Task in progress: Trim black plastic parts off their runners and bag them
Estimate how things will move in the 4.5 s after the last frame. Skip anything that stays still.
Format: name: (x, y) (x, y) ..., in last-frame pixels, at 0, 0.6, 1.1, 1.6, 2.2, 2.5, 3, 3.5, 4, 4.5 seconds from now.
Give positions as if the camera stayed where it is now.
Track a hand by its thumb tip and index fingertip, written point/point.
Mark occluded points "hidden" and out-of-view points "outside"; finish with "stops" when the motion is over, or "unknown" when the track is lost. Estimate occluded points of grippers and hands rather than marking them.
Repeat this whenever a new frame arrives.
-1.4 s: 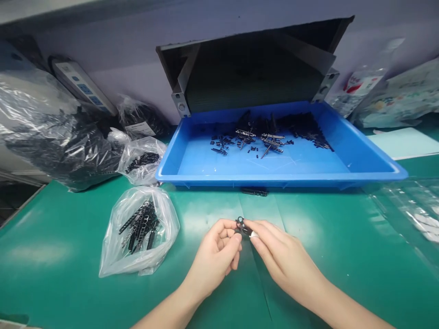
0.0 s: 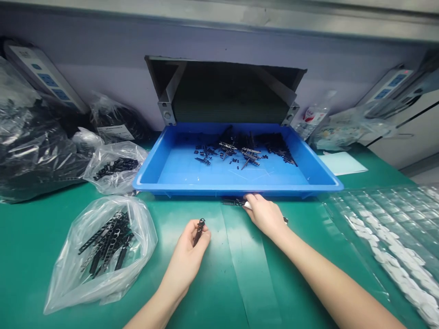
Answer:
white and black utility knife: (249, 206) (260, 230) (235, 241) (232, 244) (244, 226) (243, 222) (245, 233) (232, 243) (230, 243) (248, 208)
black plastic strip: (200, 230) (204, 237) (208, 243) (209, 245) (203, 237) (193, 231) (204, 239) (205, 240) (205, 241) (200, 231)
black plastic strip: (234, 202) (226, 242) (224, 233) (223, 234) (210, 227) (197, 224) (210, 236) (211, 235) (211, 235) (203, 228)
black plastic strip: hidden (227, 214) (227, 214) (227, 214) (227, 215) (226, 222) (218, 233) (222, 233) (221, 232) (208, 225)
left hand: (208, 227)/(205, 232) (230, 249)/(231, 237) (223, 238)/(223, 236) (224, 239)/(224, 239) (215, 231)/(214, 240) (208, 224)/(208, 230) (225, 237)/(223, 235) (223, 239)/(221, 237) (224, 236)/(220, 238) (213, 227)/(212, 228)
right hand: (247, 206)/(244, 201) (242, 232)/(240, 237) (237, 239)/(222, 232) (236, 244)/(225, 235) (237, 224)/(233, 214) (239, 224)/(234, 223) (236, 236)/(228, 226) (232, 243)/(220, 233) (232, 241)/(219, 234) (243, 209)/(239, 201)

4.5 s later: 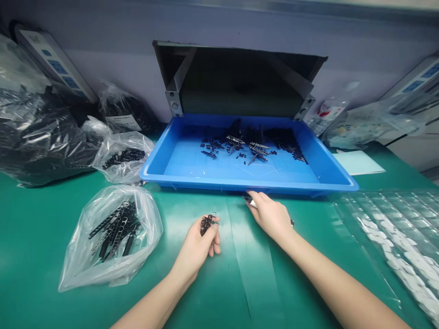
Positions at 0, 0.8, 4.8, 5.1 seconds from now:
white and black utility knife: (254, 204) (250, 235) hidden hidden
black plastic strip: (205, 225) (211, 236) hidden hidden
black plastic strip: (209, 222) (217, 234) hidden hidden
black plastic strip: (213, 219) (222, 231) hidden hidden
black plastic strip: (247, 197) (229, 228) hidden hidden
pile of black plastic parts and runners: (246, 144) (246, 144) (246, 144) (266, 160)
left hand: (218, 221)/(217, 223) (234, 238)/(234, 241) unknown
right hand: (249, 205)/(245, 196) (244, 234)/(235, 220) unknown

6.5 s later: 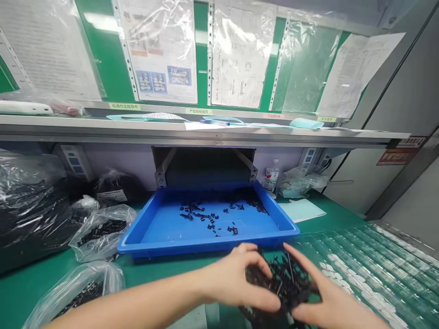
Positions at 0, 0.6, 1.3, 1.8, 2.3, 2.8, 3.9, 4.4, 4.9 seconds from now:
pile of black plastic parts and runners: (280, 285) (255, 283) stops
bunch of black plastic runners: hidden hidden hidden hidden (261, 282) (247, 284) (279, 293) (266, 301) (255, 308)
bundle of black plastic strips: hidden hidden hidden hidden hidden (209, 277) (199, 268) (203, 281) (188, 287)
left hand: (275, 310)/(268, 276) (196, 212)/(195, 208) (220, 199)/(217, 198) (216, 213)/(206, 223) (229, 259)/(231, 258) (216, 273)/(212, 281) (209, 262)/(205, 271) (220, 278)/(222, 292) (209, 279)/(210, 296)
right hand: (293, 301)/(282, 243) (247, 206)/(244, 203) (221, 199)/(222, 197) (244, 220)/(238, 221) (250, 263)/(249, 257) (234, 273)/(237, 281) (261, 273)/(258, 282) unknown

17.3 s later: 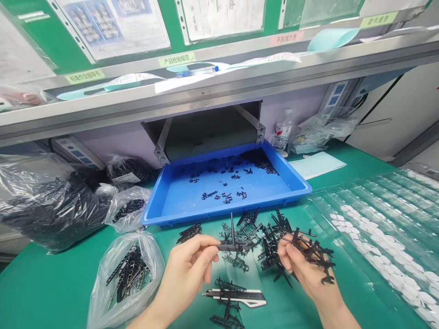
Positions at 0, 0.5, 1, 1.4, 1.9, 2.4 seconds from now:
bunch of black plastic runners: (312, 253) (266, 281) (259, 275) (251, 300) (257, 300) (291, 292)
black plastic piece with slotted strips: (232, 243) (223, 278) (199, 270) (204, 279) (209, 275) (216, 287)
left hand: (215, 244)/(218, 250) (214, 270)/(218, 285) (205, 255)/(203, 266) (210, 271)/(214, 270) (212, 259)/(213, 271) (219, 295)/(221, 297)
right hand: (286, 244)/(280, 242) (246, 278)/(245, 281) (237, 272)/(230, 272) (235, 282)/(230, 277) (241, 277)/(234, 274) (277, 285)/(264, 296)

